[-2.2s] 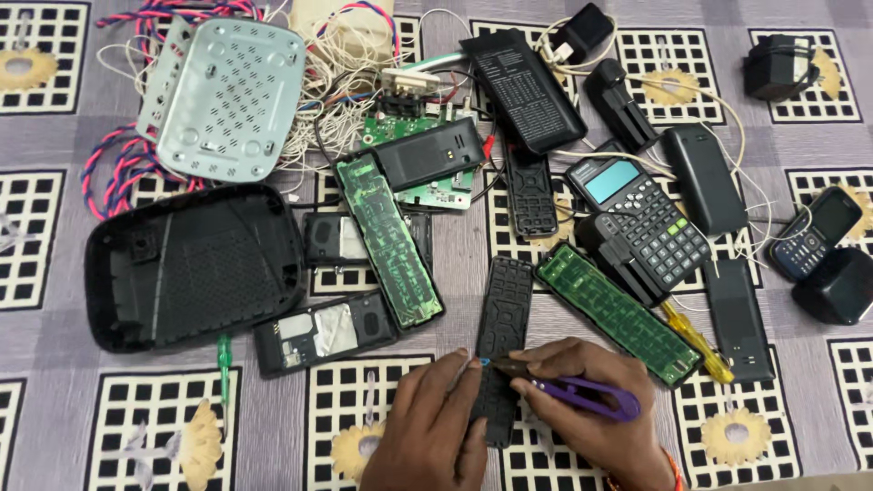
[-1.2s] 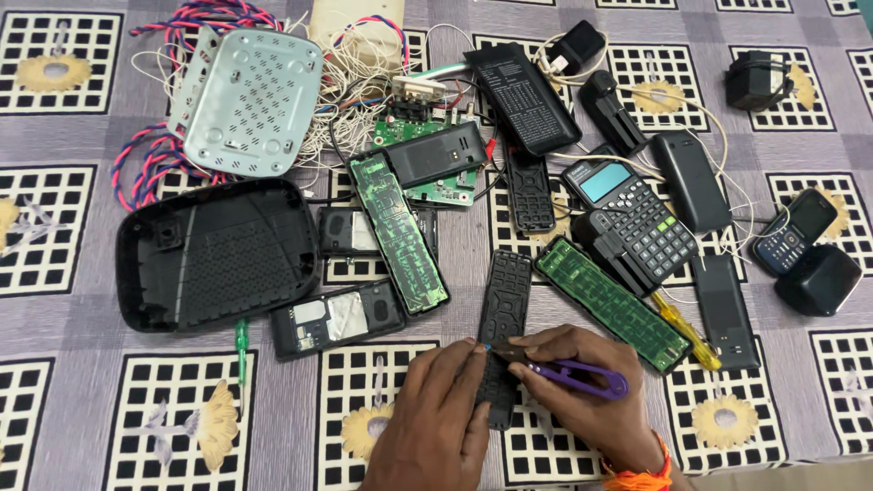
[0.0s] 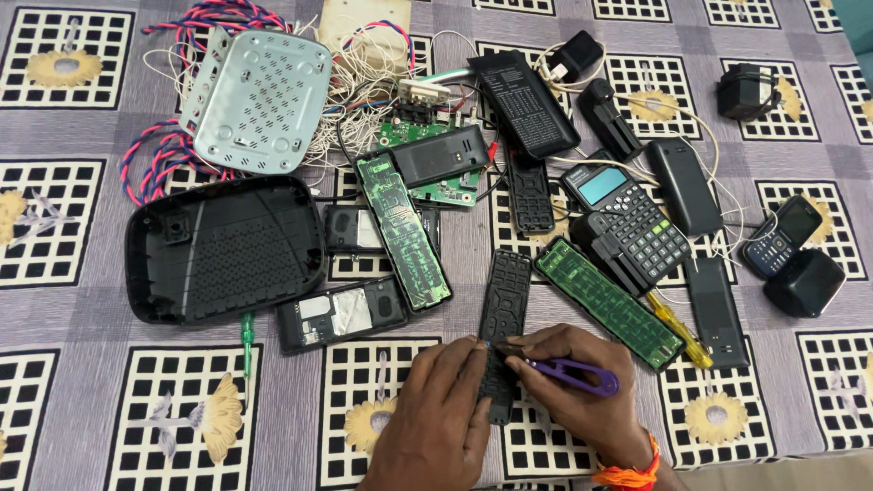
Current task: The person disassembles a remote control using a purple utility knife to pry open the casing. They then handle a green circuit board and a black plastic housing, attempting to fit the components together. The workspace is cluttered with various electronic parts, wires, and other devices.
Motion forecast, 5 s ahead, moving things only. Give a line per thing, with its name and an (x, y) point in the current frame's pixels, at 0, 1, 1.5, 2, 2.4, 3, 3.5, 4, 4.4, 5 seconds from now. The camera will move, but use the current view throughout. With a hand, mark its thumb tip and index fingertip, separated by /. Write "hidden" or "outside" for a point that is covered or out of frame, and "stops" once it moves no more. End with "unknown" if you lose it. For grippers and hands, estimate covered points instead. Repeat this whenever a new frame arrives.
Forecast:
black rubber remote keypad: (502, 337) (502, 336) (502, 337) (501, 337) (502, 337) (502, 334) (499, 339) (486, 316) (481, 314) (496, 331)
purple thread snips: (561, 370) (563, 368) (564, 366) (567, 364) (569, 365) (579, 362) (595, 352) (609, 337) (581, 343) (606, 360)
left hand: (486, 406)/(474, 352) (487, 405)/(474, 351) (485, 405)/(473, 351) (485, 402)/(467, 360) (474, 403)/(465, 355) (464, 398)/(467, 352) (506, 438)/(485, 374) (444, 386)/(446, 340) (425, 369)/(431, 322) (442, 401)/(469, 370)
right hand: (512, 363)/(532, 357) (514, 365)/(532, 356) (515, 366)/(532, 355) (519, 364)/(535, 351) (520, 361)/(536, 352) (527, 357)/(543, 345) (542, 344)/(559, 332) (563, 332)/(586, 319) (539, 346)/(558, 326) (554, 358)/(574, 342)

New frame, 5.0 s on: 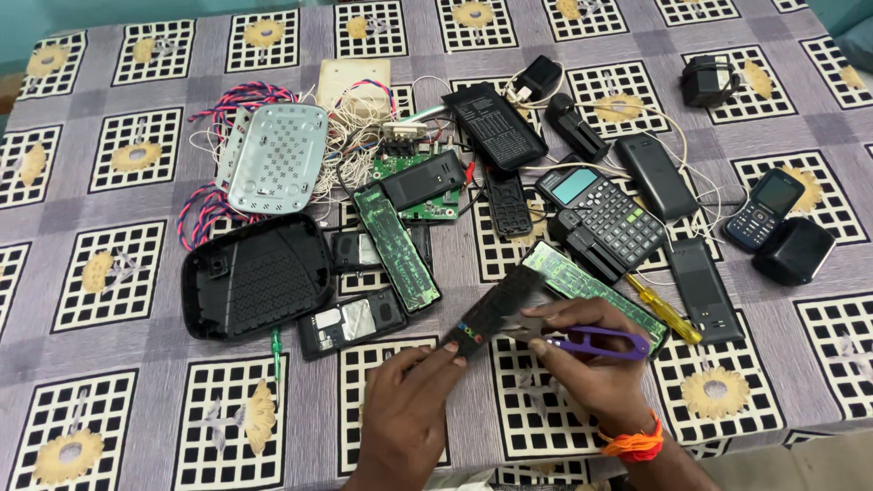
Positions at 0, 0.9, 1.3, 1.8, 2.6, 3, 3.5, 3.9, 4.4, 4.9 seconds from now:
black rubber remote keypad: (480, 325) (475, 331) (474, 330) (474, 329) (475, 330) (475, 331) (484, 336) (480, 354) (477, 354) (469, 338)
purple thread snips: (581, 338) (538, 345) (537, 346) (535, 345) (529, 347) (528, 348) (561, 335) stops
left hand: (438, 393)/(457, 360) (446, 394)/(461, 373) (450, 392)/(461, 373) (453, 392)/(460, 377) (455, 393)/(462, 376) (449, 397)/(462, 375) (448, 404)/(459, 344) (429, 374)/(456, 340) (440, 379)/(451, 335) (429, 396)/(456, 362)
right hand: (533, 343)/(550, 325) (501, 358)/(511, 336) (502, 360)/(512, 336) (499, 358)/(509, 336) (491, 357)/(501, 334) (491, 357)/(500, 336) (522, 348)/(537, 327) (530, 341)/(549, 321) stops

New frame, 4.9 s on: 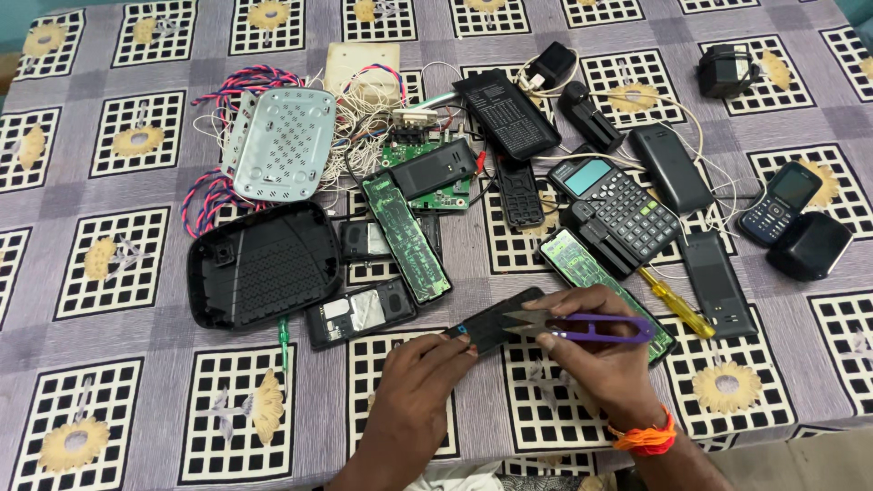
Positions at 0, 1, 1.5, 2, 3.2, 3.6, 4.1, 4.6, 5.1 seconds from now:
black rubber remote keypad: (480, 330) (474, 335) (474, 336) (475, 337) (475, 339) (475, 338) (475, 339) (476, 339) (463, 323)
purple thread snips: (581, 326) (541, 332) (535, 336) (534, 335) (536, 330) (533, 332) (531, 332) (542, 326) (590, 304)
left hand: (439, 389)/(468, 355) (450, 385)/(440, 339) (460, 384)/(433, 333) (459, 384)/(434, 333) (460, 390)/(433, 339) (461, 391)/(434, 340) (462, 392)/(435, 340) (463, 388)/(436, 339) (447, 375)/(431, 319)
right hand: (542, 339)/(559, 315) (512, 353)/(521, 321) (506, 358)/(514, 330) (503, 356)/(509, 332) (505, 352)/(513, 326) (503, 353)/(510, 329) (500, 353)/(508, 329) (511, 346)/(521, 319) (549, 301)/(572, 286)

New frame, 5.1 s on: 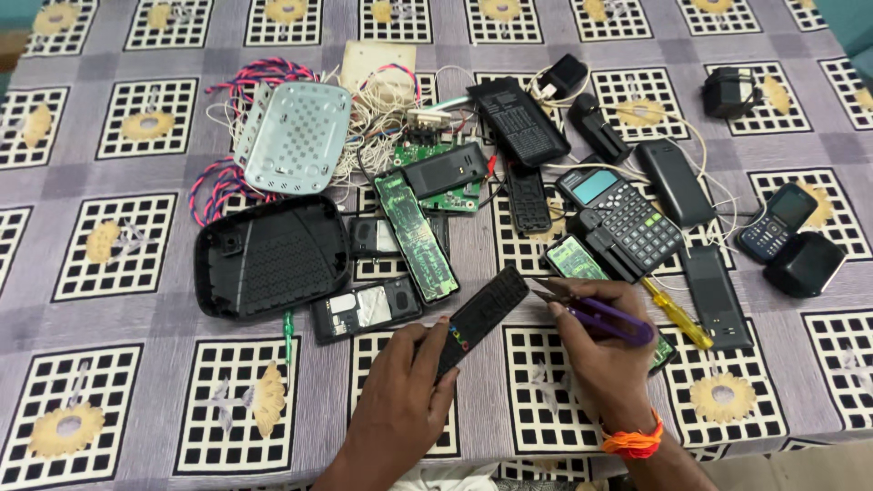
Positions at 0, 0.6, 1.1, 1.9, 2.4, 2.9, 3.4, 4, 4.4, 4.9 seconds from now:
black rubber remote keypad: (471, 326) (476, 343) (487, 357) stops
purple thread snips: (596, 312) (570, 320) (555, 319) stops
left hand: (453, 377)/(439, 321) (466, 392)/(444, 331) (466, 400)/(465, 338) (470, 404)/(463, 339) (466, 398)/(458, 339) (466, 399)/(457, 338) (466, 401)/(458, 341) (466, 396)/(457, 336) (467, 397)/(457, 338) (470, 405)/(461, 340)
right hand: (556, 308)/(579, 293) (541, 325)/(547, 308) (532, 328)/(538, 311) (527, 328)/(538, 311) (526, 328)/(537, 315) (523, 329)/(535, 316) (523, 328)/(535, 318) (524, 331)/(540, 318) (523, 330)/(536, 315) (528, 324)/(542, 312)

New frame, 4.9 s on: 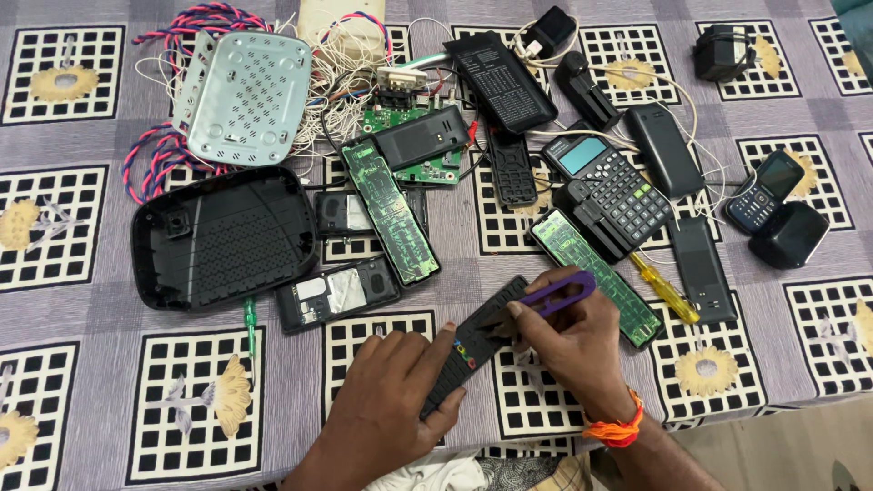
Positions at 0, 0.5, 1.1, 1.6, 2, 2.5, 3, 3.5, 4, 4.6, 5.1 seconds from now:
purple thread snips: (544, 300) (543, 299) (540, 301) (539, 302) (531, 310) stops
right hand: (517, 308)/(531, 295) (517, 307)/(531, 292) (510, 309)/(528, 294) (515, 317)/(528, 299) (503, 325)/(519, 311) (504, 323)/(520, 307) (502, 321)/(521, 307) (501, 324)/(521, 308) (507, 319)/(523, 308) (503, 320)/(519, 308) (500, 319)/(518, 307)

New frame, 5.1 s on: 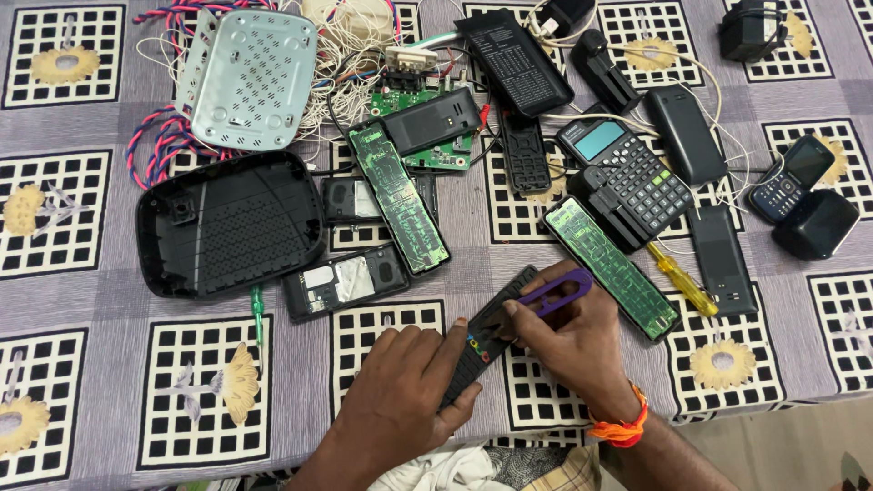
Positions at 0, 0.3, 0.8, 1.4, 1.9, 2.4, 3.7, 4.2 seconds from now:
black rubber remote keypad: (486, 337) (482, 337) (483, 313) (461, 307) (447, 263) (520, 182) (489, 207) (528, 194)
purple thread snips: (543, 299) (538, 298) (608, 270) (559, 278) (541, 288) (524, 299) stops
left hand: (474, 390)/(457, 323) (472, 391)/(455, 324) (452, 360)/(451, 303) (423, 340)/(434, 314) (427, 303)/(422, 286) (514, 232)/(512, 165) (489, 188)/(500, 182) (527, 162)/(539, 170)
right hand: (512, 306)/(530, 294) (508, 305)/(528, 292) (586, 264)/(604, 255) (543, 284)/(541, 263) (550, 319)/(526, 263) (607, 161)/(582, 144) (510, 167)/(495, 160) (555, 128)/(545, 154)

